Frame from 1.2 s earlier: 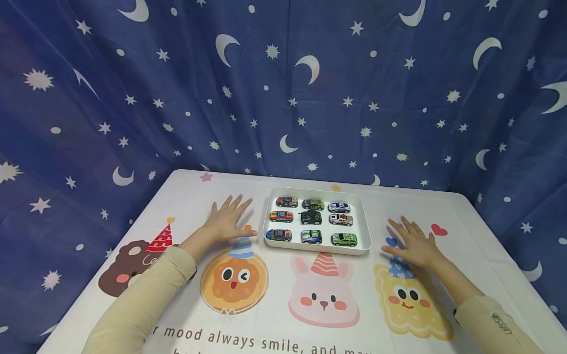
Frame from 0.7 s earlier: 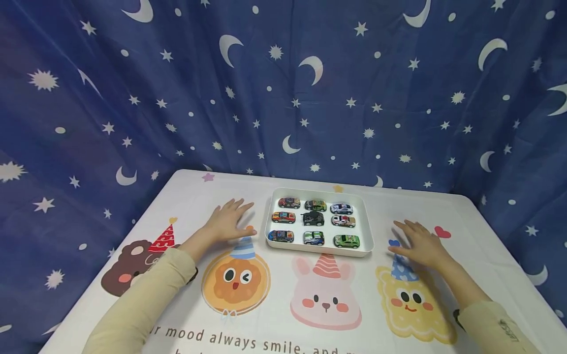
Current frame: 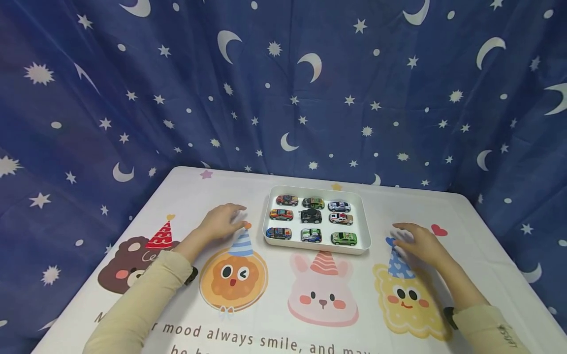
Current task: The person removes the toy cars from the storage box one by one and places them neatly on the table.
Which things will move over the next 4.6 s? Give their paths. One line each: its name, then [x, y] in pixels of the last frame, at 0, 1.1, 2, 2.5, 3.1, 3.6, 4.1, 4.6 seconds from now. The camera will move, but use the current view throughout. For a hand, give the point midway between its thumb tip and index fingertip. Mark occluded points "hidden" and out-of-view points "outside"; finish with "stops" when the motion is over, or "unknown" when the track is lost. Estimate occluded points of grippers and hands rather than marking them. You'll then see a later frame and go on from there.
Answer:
left hand: [246, 215] [258, 210] [268, 213] stops
right hand: [393, 235] [369, 221] [329, 219] [314, 206] [300, 196] [291, 195] [288, 200] [287, 201]

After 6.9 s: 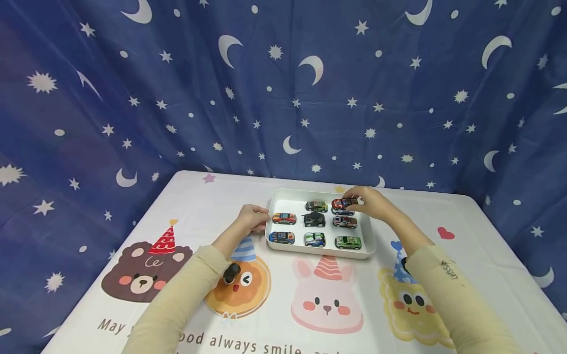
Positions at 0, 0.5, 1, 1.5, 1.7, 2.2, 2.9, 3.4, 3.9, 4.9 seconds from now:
red and black toy car: [344, 204] [369, 204] [382, 204] [380, 211] stops
right hand: [344, 204] [368, 205] [381, 206] [378, 212] [379, 214] [379, 213] [370, 205] [357, 202] [341, 201] [295, 207]

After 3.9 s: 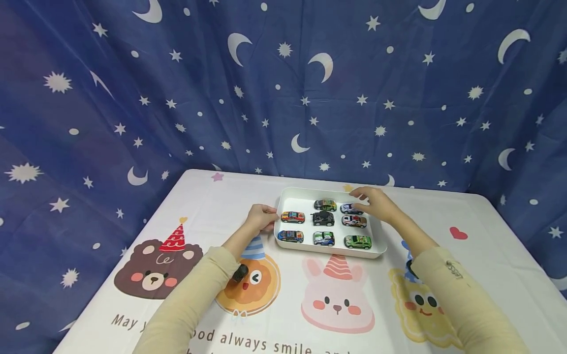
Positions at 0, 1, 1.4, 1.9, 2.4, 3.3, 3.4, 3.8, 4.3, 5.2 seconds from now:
orange and red toy car: [293, 217] [293, 217] [293, 217] [291, 217] [291, 213] [296, 200] [297, 200] [306, 199] [319, 203] [351, 217]
right hand: [350, 200] [304, 206] [294, 209] [290, 218] [290, 216] [294, 204] [296, 204] [305, 201] [318, 205] [349, 218]

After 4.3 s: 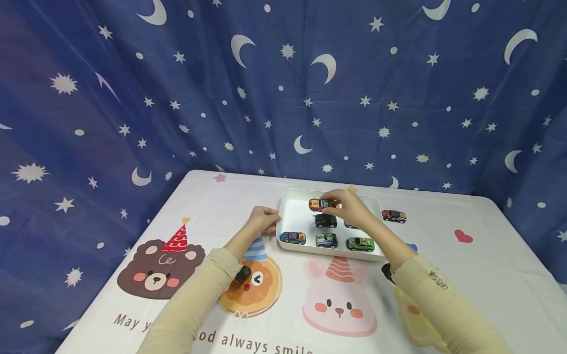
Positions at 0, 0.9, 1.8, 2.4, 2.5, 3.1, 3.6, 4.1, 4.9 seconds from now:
orange and red toy car: [322, 205] [353, 219] [397, 228] [401, 229] [400, 230] stops
right hand: [320, 206] [352, 220] [395, 228] [397, 229] [396, 230] [394, 230] [394, 231] [394, 231] [392, 227]

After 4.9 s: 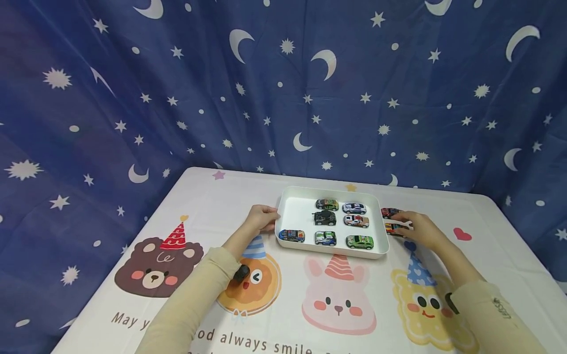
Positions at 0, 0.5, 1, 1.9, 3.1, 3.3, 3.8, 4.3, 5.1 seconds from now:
right hand: [392, 225] [386, 221] [375, 219] [329, 222] [288, 233] [288, 234] [288, 235] [289, 234] [295, 231]

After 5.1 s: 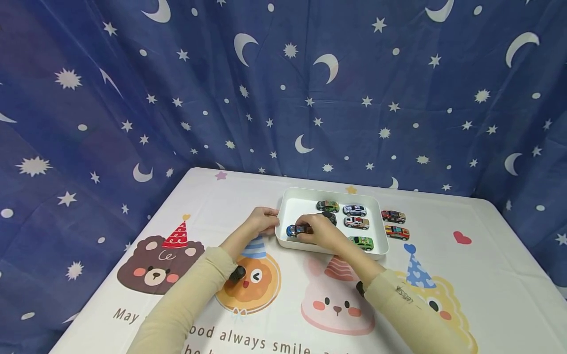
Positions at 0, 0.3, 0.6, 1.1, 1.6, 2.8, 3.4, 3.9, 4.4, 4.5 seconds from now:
blue and orange toy car: [299, 230] [307, 231] [316, 232] [339, 233] [364, 234] [407, 239] [403, 249] stops
right hand: [296, 232] [303, 231] [313, 233] [334, 234] [360, 235] [402, 240] [398, 250] [396, 250] stops

